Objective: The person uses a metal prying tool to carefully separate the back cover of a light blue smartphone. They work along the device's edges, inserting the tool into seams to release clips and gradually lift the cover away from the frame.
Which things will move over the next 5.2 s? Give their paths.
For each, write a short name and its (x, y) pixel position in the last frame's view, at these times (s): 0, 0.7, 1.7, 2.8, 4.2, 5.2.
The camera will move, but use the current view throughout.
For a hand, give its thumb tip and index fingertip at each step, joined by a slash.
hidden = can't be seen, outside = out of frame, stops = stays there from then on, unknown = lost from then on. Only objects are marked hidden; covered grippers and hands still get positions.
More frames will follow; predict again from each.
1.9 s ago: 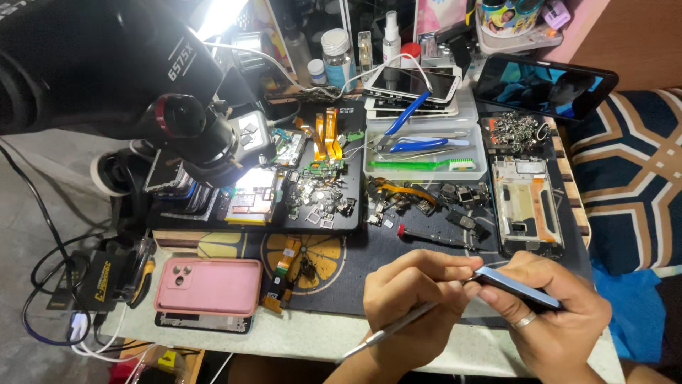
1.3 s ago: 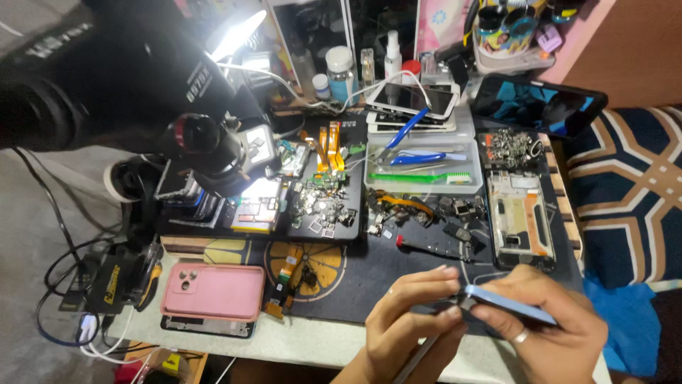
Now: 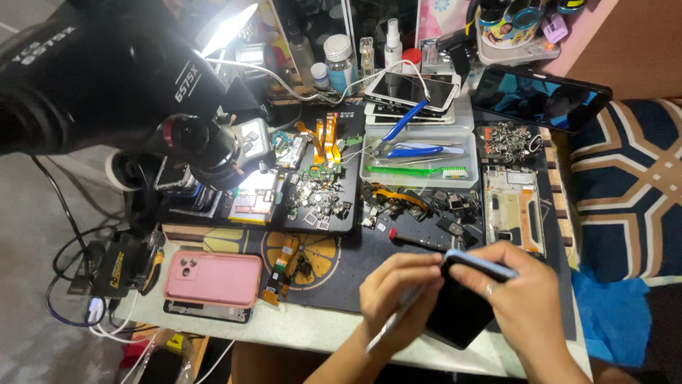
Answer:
light blue smartphone: (467, 300) (430, 296) (430, 295) (429, 295) (433, 301) (431, 308)
metal prying tool: (396, 315) (377, 269) (367, 267) (374, 261) (366, 285) (359, 280)
left hand: (441, 277)/(434, 271) (405, 247)/(399, 240) (404, 244)/(401, 239) (403, 244)/(403, 237) (400, 252)/(403, 247) (401, 252)/(396, 247)
right hand: (458, 274)/(467, 265) (428, 256)/(430, 242) (428, 262)/(432, 248) (428, 262)/(433, 248) (429, 271)/(433, 259) (432, 279)/(436, 264)

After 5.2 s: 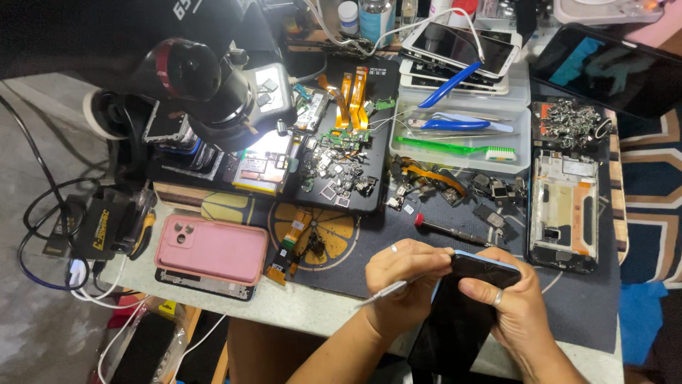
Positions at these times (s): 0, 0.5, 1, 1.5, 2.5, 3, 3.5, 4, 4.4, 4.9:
light blue smartphone: (460, 318) (460, 305) (466, 308) (464, 317) (469, 311) (476, 307) (510, 300) (541, 310) (562, 303) (551, 290)
metal prying tool: (392, 289) (405, 305) (392, 322) (379, 339) (413, 331) (427, 346) (446, 372) outside outside outside
left hand: (447, 261)/(443, 256) (454, 265)/(451, 256) (450, 272)/(438, 282) (441, 271)/(425, 280) (453, 265)/(446, 275) (465, 287)/(453, 297) (503, 340)/(473, 353) (542, 347)/(527, 355) (561, 341)/(538, 358) (567, 331)/(536, 346)
right hand: (466, 285)/(470, 268) (467, 272)/(471, 261) (464, 283)/(469, 272) (463, 290)/(466, 277) (471, 283)/(471, 272) (479, 302)/(469, 278) (516, 311)/(508, 293) (541, 317)/(537, 287) (567, 302)/(554, 288) (590, 293)/(573, 281)

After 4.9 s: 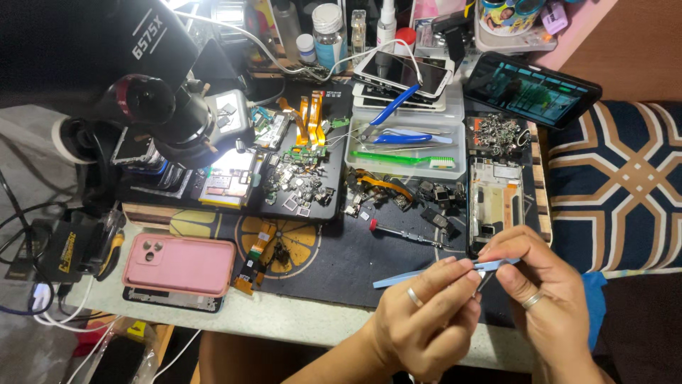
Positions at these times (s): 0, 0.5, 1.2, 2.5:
light blue smartphone: (469, 268) (432, 269) (433, 266) (446, 263)
left hand: (476, 296)/(454, 313) (474, 294)/(460, 308) (466, 276)/(457, 287) (463, 287)/(457, 294)
right hand: (501, 269)/(490, 261) (483, 267)/(481, 258) (477, 267)/(477, 260) (476, 266)/(483, 259)

